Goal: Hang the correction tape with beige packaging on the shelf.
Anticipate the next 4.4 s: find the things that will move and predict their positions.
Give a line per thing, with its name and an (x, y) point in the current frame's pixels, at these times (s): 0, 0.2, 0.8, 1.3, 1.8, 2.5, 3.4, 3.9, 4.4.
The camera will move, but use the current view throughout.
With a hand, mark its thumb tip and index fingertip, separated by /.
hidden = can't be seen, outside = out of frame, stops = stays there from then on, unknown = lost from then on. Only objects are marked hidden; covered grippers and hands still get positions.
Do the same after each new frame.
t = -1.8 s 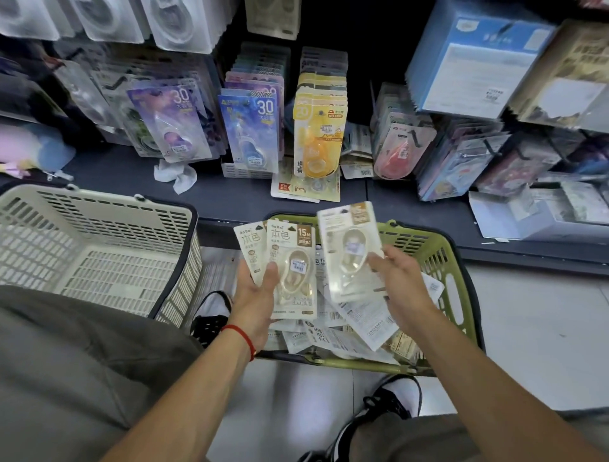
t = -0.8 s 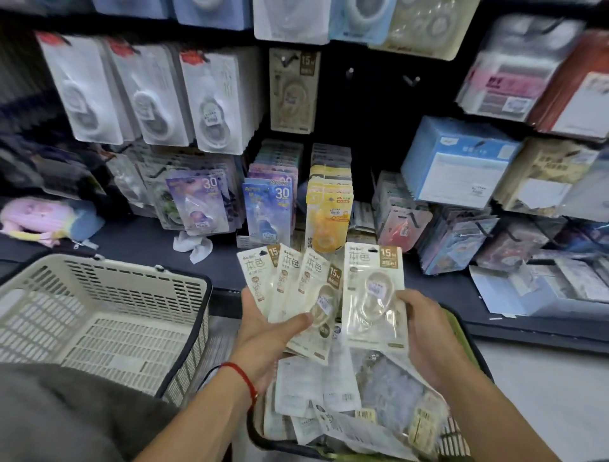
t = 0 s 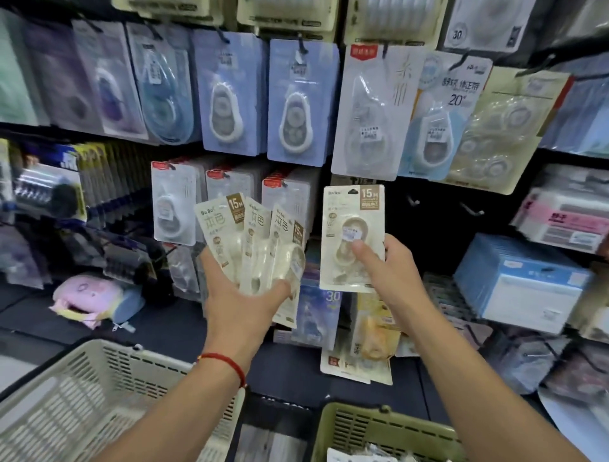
beige correction tape pack: (223, 236) (220, 228) (253, 233) (245, 223) (280, 234) (289, 242) (350, 238) (345, 212) (348, 219)
beige correction tape pack: (255, 246) (256, 239) (293, 251) (288, 245) (325, 257) (350, 234) hidden hidden hidden
beige correction tape pack: (285, 262) (285, 253) (343, 256) (357, 236) (359, 203) hidden hidden hidden hidden
beige correction tape pack: (352, 237) (351, 234) (354, 187) (354, 187) hidden hidden hidden hidden hidden
left hand: (285, 278)/(231, 236) (286, 274)/(236, 233) (320, 272)/(274, 236) (301, 252)/(255, 224) (334, 270)/(287, 237) (300, 263)/(279, 243) (329, 267)/(322, 239) (302, 271)/(296, 225) (294, 275)/(295, 234)
right hand: (353, 239)/(354, 232) (356, 230)/(358, 228) (342, 265)/(352, 257) (363, 239)/(368, 228) (332, 271)/(331, 279) (359, 254)/(374, 242) (377, 249)/(377, 244) (337, 260)/(337, 227) (355, 268)/(346, 237)

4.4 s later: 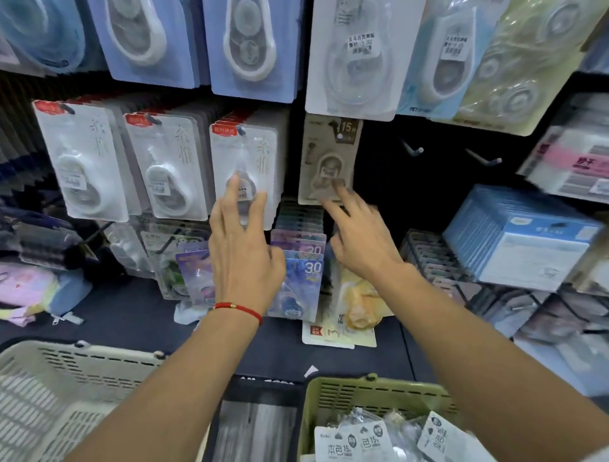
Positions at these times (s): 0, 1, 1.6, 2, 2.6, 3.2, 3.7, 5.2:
beige correction tape pack: (452, 443) outside outside outside outside outside outside (140, 210)
beige correction tape pack: hidden outside outside outside (314, 449) (356, 451) (322, 429) (213, 211)
beige correction tape pack: hidden outside outside outside outside (392, 445) (351, 394) (275, 217)
beige correction tape pack: hidden outside outside outside outside outside outside (332, 153)
left hand: (266, 251)/(262, 198) outside/(378, 440) (297, 454)/(306, 441) outside outside/(286, 450) outside/(346, 445) outside/(338, 432) (289, 250)/(233, 209)
right hand: (338, 234)/(326, 198) (498, 451)/(481, 440) outside (398, 439)/(389, 448) outside outside/(385, 429) outside/(387, 406) (287, 224)/(290, 221)

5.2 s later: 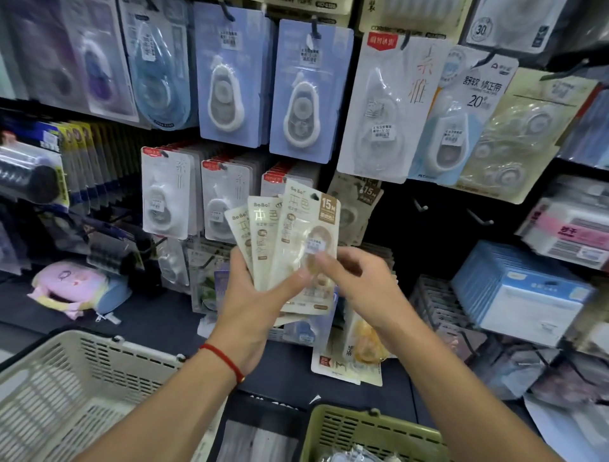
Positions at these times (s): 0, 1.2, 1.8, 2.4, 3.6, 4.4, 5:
beige correction tape pack: (240, 233) (266, 243) (275, 253) (353, 239) (350, 220) (353, 233) (353, 233)
beige correction tape pack: (264, 238) (319, 263) (356, 239) hidden hidden hidden hidden
beige correction tape pack: (306, 248) (355, 199) hidden hidden hidden hidden hidden
left hand: (315, 273)/(274, 238) (315, 266)/(283, 240) (289, 273)/(262, 241) (321, 291)/(313, 242) (300, 290)/(303, 250) outside outside/(295, 454)
right hand: (315, 254)/(316, 252) (326, 265)/(332, 257) (361, 229)/(369, 232) (356, 247)/(364, 241) (354, 274)/(339, 235) outside outside

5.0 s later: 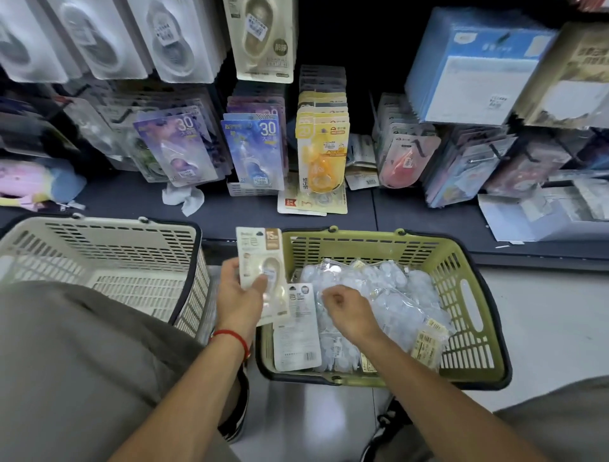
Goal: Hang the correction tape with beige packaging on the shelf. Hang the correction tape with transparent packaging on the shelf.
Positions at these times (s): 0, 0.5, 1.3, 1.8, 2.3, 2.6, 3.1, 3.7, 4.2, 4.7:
beige correction tape pack: (263, 273) (253, 276) (253, 240) (218, 122) (141, 46) (201, 49) (257, 15) (253, 9) (252, 35) (252, 35)
beige correction tape pack: (297, 329) (307, 314) (273, 262) (272, 109) (249, 11) outside hidden hidden hidden hidden
left hand: (263, 278)/(253, 263) (255, 279)/(245, 264) (284, 267)/(262, 249) (239, 122)/(212, 106) (151, 43)/(102, 27) (200, 49)/(154, 14) (241, 59)/(212, 5) (252, 111)/(249, 45) (323, 165)/(327, 136) (295, 276)/(261, 260)
right hand: (325, 296)/(320, 295) (317, 310)/(315, 300) (299, 266)/(300, 236) (296, 131)/(298, 127) (263, 10)/(280, 24) (244, 41)/(250, 37) (260, 8)/(271, 3) (282, 83)/(252, 21) (416, 210)/(406, 198) (440, 282)/(460, 255)

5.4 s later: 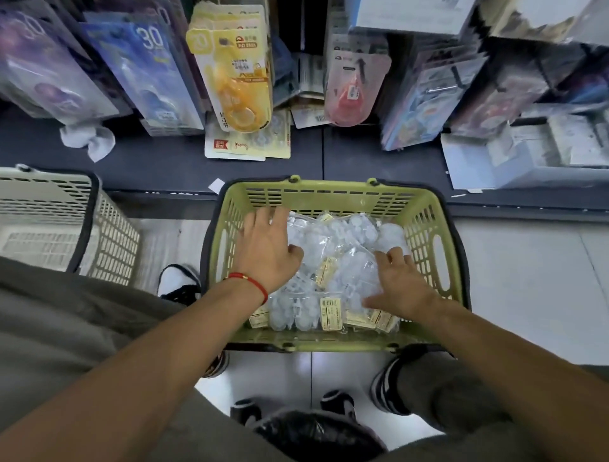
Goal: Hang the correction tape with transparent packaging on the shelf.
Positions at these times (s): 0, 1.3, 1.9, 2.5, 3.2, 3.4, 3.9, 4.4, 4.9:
transparent correction tape pack: hidden hidden (361, 289) (384, 264) (261, 106) outside outside outside outside
transparent correction tape pack: hidden (340, 253) (273, 230) (285, 247) (213, 120) outside outside outside outside
transparent correction tape pack: (306, 248) (238, 256) (247, 224) (261, 237) (160, 102) outside outside outside outside
left hand: (295, 246)/(285, 213) (250, 254)/(224, 248) (279, 224)/(250, 213) (287, 235)/(259, 214) (221, 111)/(184, 81) outside outside outside outside
right hand: (362, 302)/(377, 252) (353, 269)/(355, 260) (377, 280)/(402, 278) (386, 276)/(388, 260) (271, 96)/(276, 100) outside outside outside outside

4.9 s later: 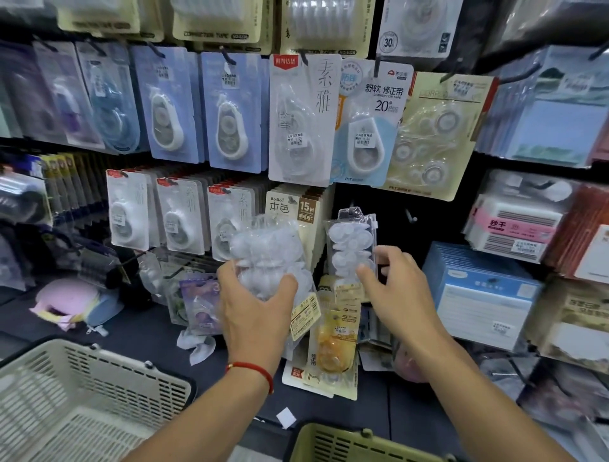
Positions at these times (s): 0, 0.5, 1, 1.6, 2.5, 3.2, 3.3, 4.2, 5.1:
transparent correction tape pack: (350, 252) (352, 215) hidden hidden hidden hidden hidden hidden hidden
transparent correction tape pack: (284, 274) (341, 280) (352, 260) (350, 244) hidden hidden hidden hidden hidden
transparent correction tape pack: hidden (298, 287) (276, 275) (272, 277) (360, 256) (346, 235) (346, 235) hidden hidden
transparent correction tape pack: hidden hidden hidden hidden (283, 293) (285, 289) (301, 294) (346, 261) hidden
transparent correction tape pack: (252, 262) (278, 272) (253, 263) (249, 265) (258, 280) (262, 278) (270, 280) (272, 290) (345, 262)
left hand: (290, 273)/(253, 260) (322, 282)/(293, 272) (285, 266)/(255, 258) (284, 264)/(250, 257) (283, 275)/(267, 274) (289, 275)/(268, 272) (303, 281)/(279, 276) (271, 287)/(263, 274) (326, 316)/(319, 268)
right hand: (359, 264)/(371, 250) (344, 275)/(345, 286) (368, 261)/(359, 267) (364, 283)/(378, 270) (371, 256)/(366, 264) (348, 277)/(352, 266) (322, 294)/(327, 296) (357, 256)/(359, 260) (360, 260)/(357, 277)

